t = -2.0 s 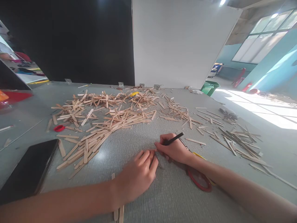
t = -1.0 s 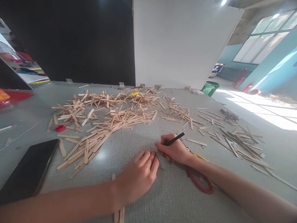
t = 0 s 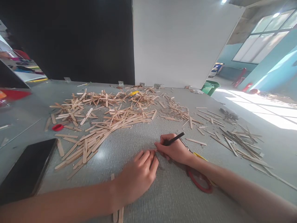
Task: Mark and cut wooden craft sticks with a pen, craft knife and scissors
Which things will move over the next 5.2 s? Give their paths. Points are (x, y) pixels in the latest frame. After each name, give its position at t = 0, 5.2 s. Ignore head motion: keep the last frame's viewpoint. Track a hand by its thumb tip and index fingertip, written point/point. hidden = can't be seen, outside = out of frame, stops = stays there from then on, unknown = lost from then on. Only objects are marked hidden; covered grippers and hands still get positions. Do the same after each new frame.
slim black craft knife: (174, 140) (186, 161)
wooden craft stick: (155, 151) (148, 150)
left hand: (152, 166)/(156, 159) (145, 166)/(151, 160)
right hand: (155, 144)/(163, 151) outside

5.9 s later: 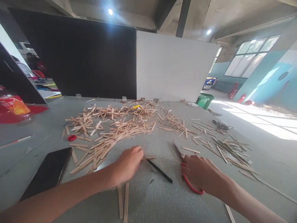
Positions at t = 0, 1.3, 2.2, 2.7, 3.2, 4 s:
dark red pen: hidden hidden (172, 185) (178, 144) (167, 142) (166, 147)
wooden craft stick: (148, 159) (150, 154) (153, 158) (158, 164) (153, 160) (154, 159)
left hand: (135, 159)/(138, 164) (146, 153)/(147, 156) (145, 164)/(148, 165) (151, 174)/(155, 166) (152, 175)/(155, 163) (153, 174)/(156, 163)

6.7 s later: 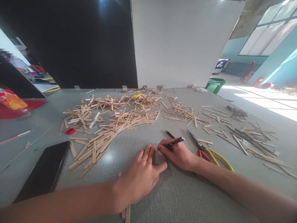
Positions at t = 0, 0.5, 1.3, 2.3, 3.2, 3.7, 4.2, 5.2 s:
right hand: (159, 146)/(161, 154) (159, 145)/(163, 154) (157, 144)/(155, 149) (157, 145)/(158, 153) (157, 144)/(159, 152) (157, 144)/(156, 151) (157, 146)/(153, 149) (155, 148)/(154, 153)

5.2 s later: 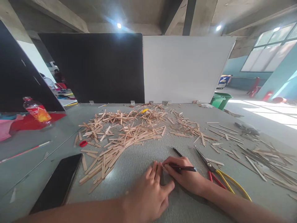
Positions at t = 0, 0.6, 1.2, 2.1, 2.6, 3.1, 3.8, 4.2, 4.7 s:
dark red pen: (181, 168) (184, 166) (184, 165) (184, 165) (187, 163) (187, 163) (186, 165) (186, 167) (187, 170)
wooden craft stick: (164, 168) (166, 168) (167, 168) (166, 168) (169, 168) stops
left hand: (169, 196)/(170, 183) (169, 195)/(171, 183) (168, 195)/(171, 183) (168, 196)/(171, 183) (168, 194)/(175, 181) (168, 191)/(175, 181) (168, 191)/(175, 182) (168, 192)/(174, 182) (166, 189)/(174, 183)
right hand: (164, 165)/(163, 171) (166, 161)/(167, 166) (167, 161)/(169, 169) (167, 160)/(168, 168) (168, 158)/(173, 166) (170, 156)/(175, 168) (167, 160)/(178, 172) (168, 160)/(180, 170) (169, 162)/(180, 171)

